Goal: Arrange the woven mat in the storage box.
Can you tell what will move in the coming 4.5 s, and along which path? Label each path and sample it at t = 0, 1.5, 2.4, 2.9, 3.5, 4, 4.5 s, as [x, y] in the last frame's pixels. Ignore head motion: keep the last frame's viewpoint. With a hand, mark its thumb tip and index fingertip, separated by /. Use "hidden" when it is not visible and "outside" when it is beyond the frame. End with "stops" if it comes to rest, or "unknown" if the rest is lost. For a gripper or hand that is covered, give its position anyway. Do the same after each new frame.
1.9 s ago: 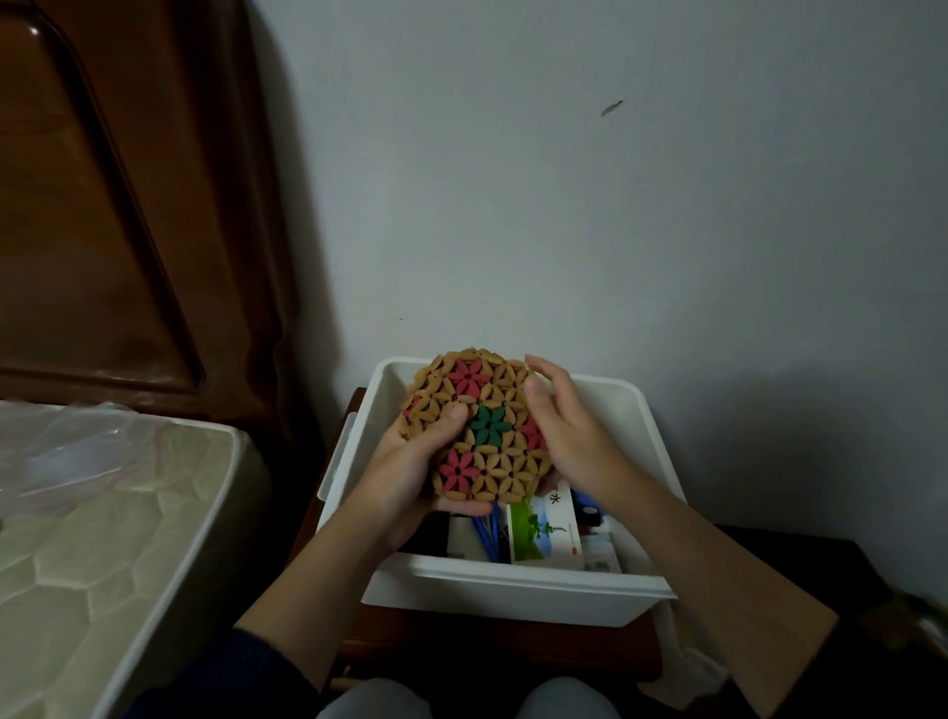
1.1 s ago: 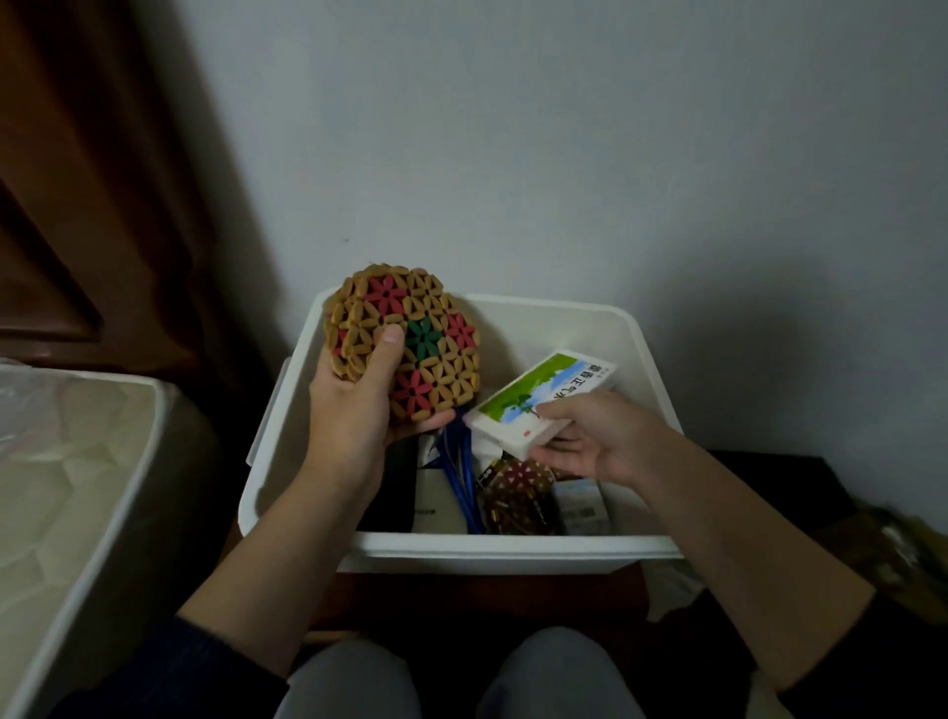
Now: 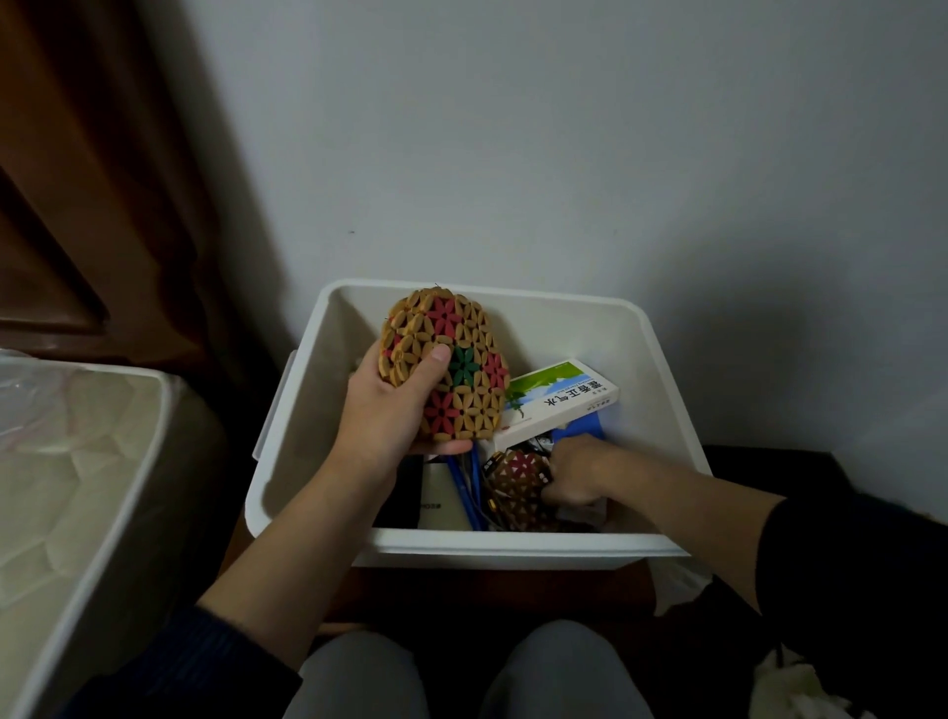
stack of woven flower-pattern mats: [444, 365] [419, 343] [434, 350] [433, 346] [464, 354] [456, 354] [421, 347]
single woven flower-pattern mat: [520, 488] [524, 437] [521, 332] [498, 335] [471, 351] hidden hidden
left hand: [447, 347]/[431, 334] [418, 329]/[396, 313] [427, 323]/[428, 307] [399, 307]/[437, 299] [467, 344]/[449, 310] [455, 353]/[423, 311] [424, 344]/[387, 308]
right hand: [541, 495]/[562, 488] [518, 404]/[518, 415] [567, 290]/[529, 308] [546, 293]/[511, 301] [523, 299]/[521, 286] [559, 343]/[545, 364] [525, 494]/[551, 486]

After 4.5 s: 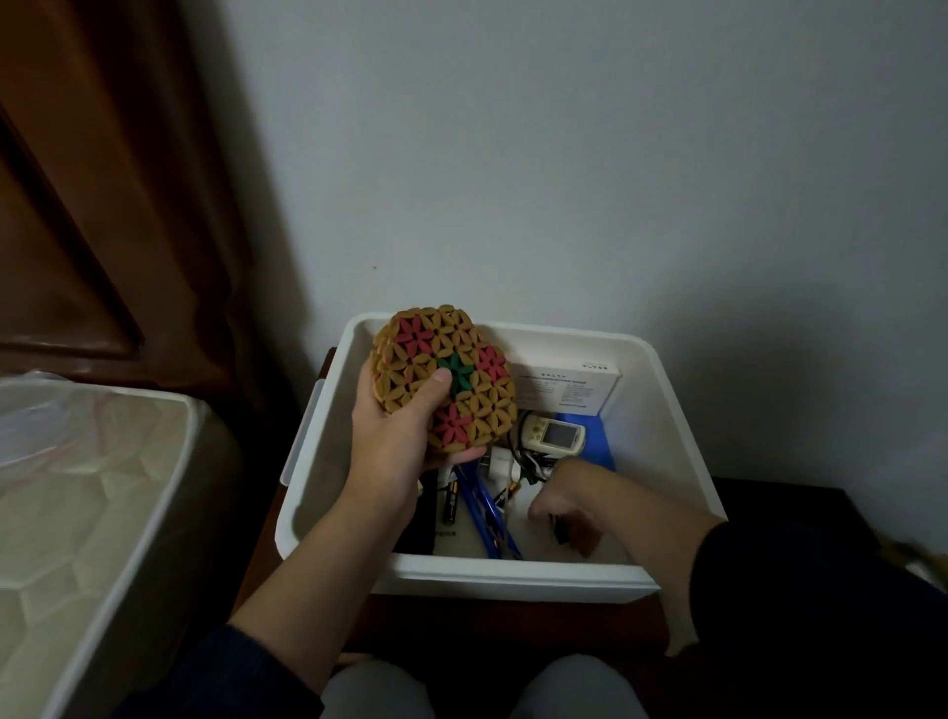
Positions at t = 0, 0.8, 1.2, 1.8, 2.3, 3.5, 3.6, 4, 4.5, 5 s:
stack of woven flower-pattern mats: [443, 378] [416, 363] [473, 385] [573, 396] [602, 398] [565, 519] [565, 521] [573, 516] [571, 520] [564, 521]
left hand: [446, 376]/[412, 341] [417, 364]/[376, 335] [473, 381]/[443, 348] [555, 371]/[526, 359] [582, 385]/[547, 361] [475, 512]/[490, 494] [476, 511]/[494, 492] [506, 526]/[524, 499] [501, 529]/[532, 482] [516, 519]/[517, 491]
right hand: [538, 523]/[563, 515] [440, 433]/[448, 436] [545, 333]/[497, 380] [583, 391]/[571, 358] [608, 392]/[595, 364] [550, 514]/[545, 471] [558, 518]/[544, 461] [602, 485]/[596, 478] [590, 517]/[581, 477] [578, 481]/[604, 485]

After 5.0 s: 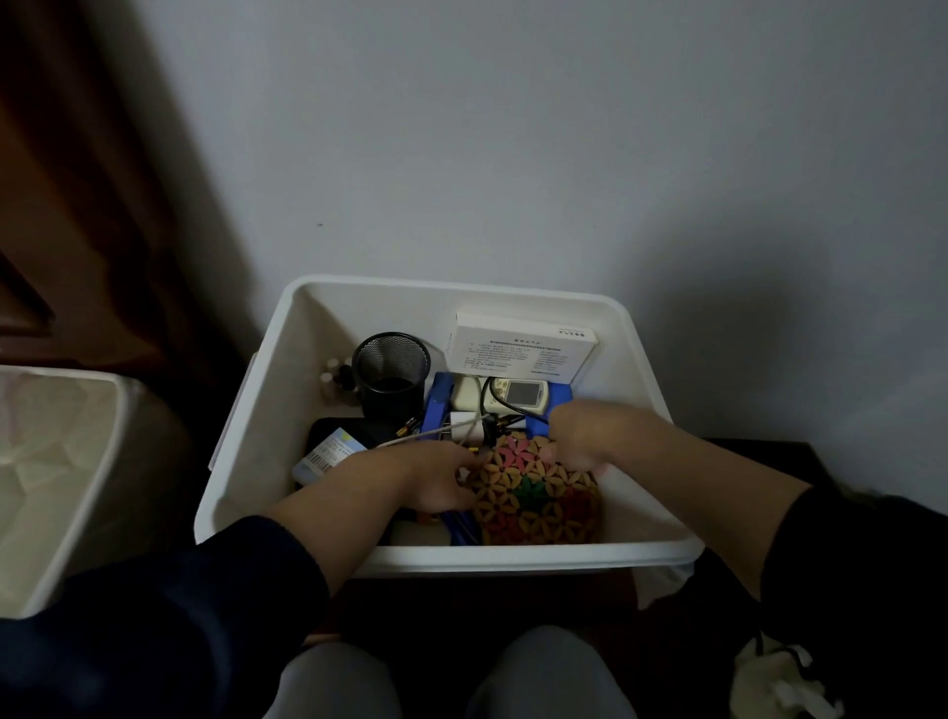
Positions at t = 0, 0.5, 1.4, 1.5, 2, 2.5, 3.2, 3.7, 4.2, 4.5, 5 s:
stack of woven flower-pattern mats: [530, 494] [527, 497] [532, 496] [533, 495] [529, 495] [525, 499] [525, 498] [520, 547] stops
white and green medicine box: [521, 348] [521, 348] [521, 348] [521, 348] [521, 348] [521, 348] [531, 295] [542, 379] stops
blue battery pack with black lead: [555, 400] [553, 407] [549, 418] [545, 417] [553, 433] [565, 418] [582, 395] [540, 488] [551, 503] stops
white plastic storage box: [452, 427] [452, 427] [452, 427] [452, 427] [452, 427] [454, 431] [458, 430] [458, 430] [458, 430] [458, 430] [477, 458]
left hand: [479, 495]/[482, 463] [440, 521]/[456, 477] [495, 474]/[497, 450] [502, 472]/[501, 443] [491, 496]/[522, 466] [490, 501]/[520, 465] [494, 506]/[528, 473] [455, 460]/[477, 459] [453, 485]/[476, 490] [445, 499]/[481, 491] [470, 496]/[479, 503]
right hand: [546, 451]/[573, 454] [507, 442]/[501, 423] [556, 422]/[559, 414] [547, 432]/[555, 419] [519, 431]/[553, 393] [515, 429]/[548, 395] [581, 417]/[581, 378] [570, 499]/[558, 492] [591, 420]/[579, 418] [551, 411]/[546, 335] [542, 456]/[523, 460]

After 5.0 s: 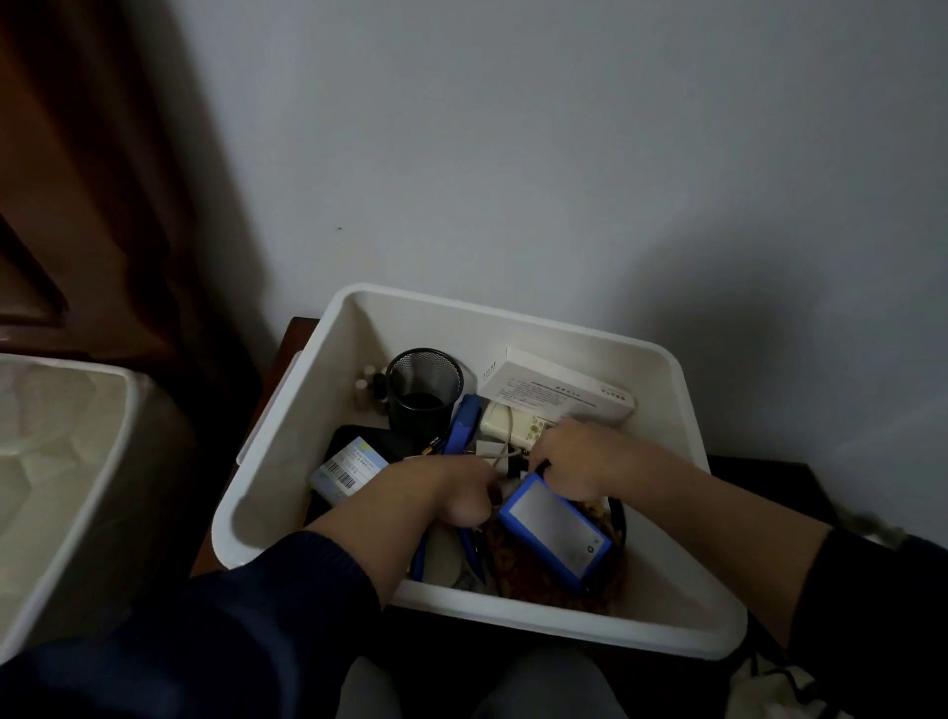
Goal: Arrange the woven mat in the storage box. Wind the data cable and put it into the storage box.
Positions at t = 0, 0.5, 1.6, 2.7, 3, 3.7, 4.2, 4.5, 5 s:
white data cable: [504, 445] [504, 445] [501, 453] [414, 443] hidden hidden hidden outside hidden
left hand: [480, 507]/[488, 513] [480, 556]/[467, 528] [482, 547]/[479, 514] [391, 419]/[406, 372] [493, 427]/[454, 319] [565, 364]/[561, 327] [547, 321]/[564, 345] [512, 281]/[542, 298] [563, 217]/[592, 233]
right hand: [553, 469]/[533, 472] [567, 477]/[560, 482] [530, 434]/[523, 424] [459, 388]/[470, 443] [542, 268]/[512, 323] [687, 139]/[614, 177] [933, 39]/outside [722, 235]/[745, 160] [652, 333]/[670, 290]

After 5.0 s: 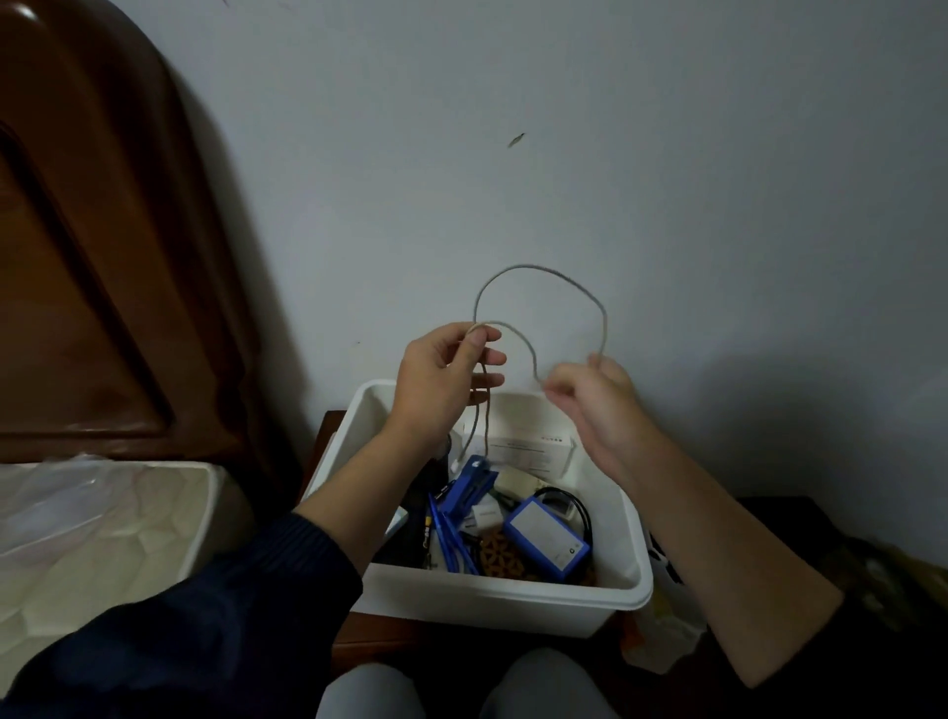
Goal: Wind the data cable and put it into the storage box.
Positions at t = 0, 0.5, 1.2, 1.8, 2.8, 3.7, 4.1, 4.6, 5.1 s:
white data cable: [511, 304] [440, 356] [525, 408] [566, 417] [571, 310] [591, 333] [536, 397] [514, 419] [471, 412]
left hand: [478, 333]/[498, 338] [429, 353]/[458, 359] [530, 387]/[565, 405] [564, 427]/[590, 443] [545, 372]/[531, 380] [589, 396]/[598, 437] [496, 393]/[502, 419] [500, 370]/[476, 451] [453, 337]/[487, 366]
right hand: [542, 389]/[573, 361] [474, 481]/[464, 487] [505, 433]/[495, 433] [558, 370]/[557, 371] [613, 302]/[595, 334] [606, 249]/[581, 275] [547, 454]/[497, 355] [497, 435]/[533, 458] [478, 369]/[456, 405]

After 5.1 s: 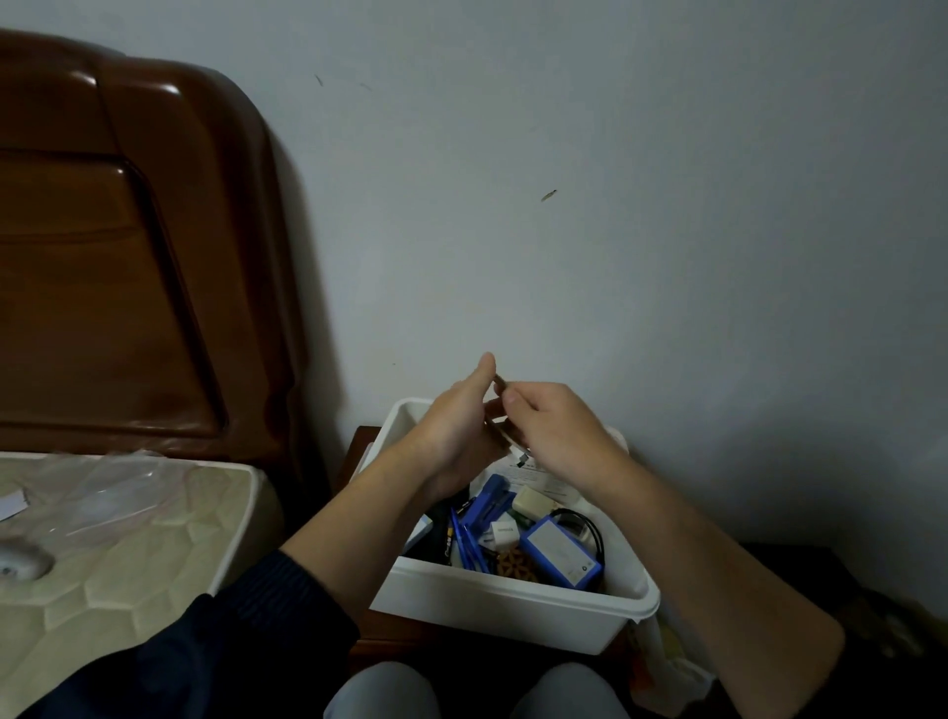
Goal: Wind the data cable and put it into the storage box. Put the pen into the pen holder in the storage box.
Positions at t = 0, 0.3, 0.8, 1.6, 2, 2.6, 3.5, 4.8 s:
white data cable: [504, 422] [455, 393] [405, 404] [422, 411] [449, 438] [436, 451] [452, 461] hidden
blue pens: [468, 544] [468, 544] [468, 544] [468, 544] [468, 544] [468, 544] [466, 551] [463, 413]
left hand: [491, 358]/[517, 385] [476, 382]/[495, 400] [393, 351]/[400, 354] [420, 382]/[422, 404] [422, 461]/[426, 430] [433, 470]/[431, 456] [418, 477]/[427, 449] [459, 438]/[467, 423]
right hand: [511, 386]/[491, 416] [471, 414]/[461, 400] [410, 384]/[381, 414] [437, 421]/[430, 419] [475, 428]/[476, 435] [450, 448]/[448, 449] [466, 538]/[483, 544] [455, 422]/[463, 422]

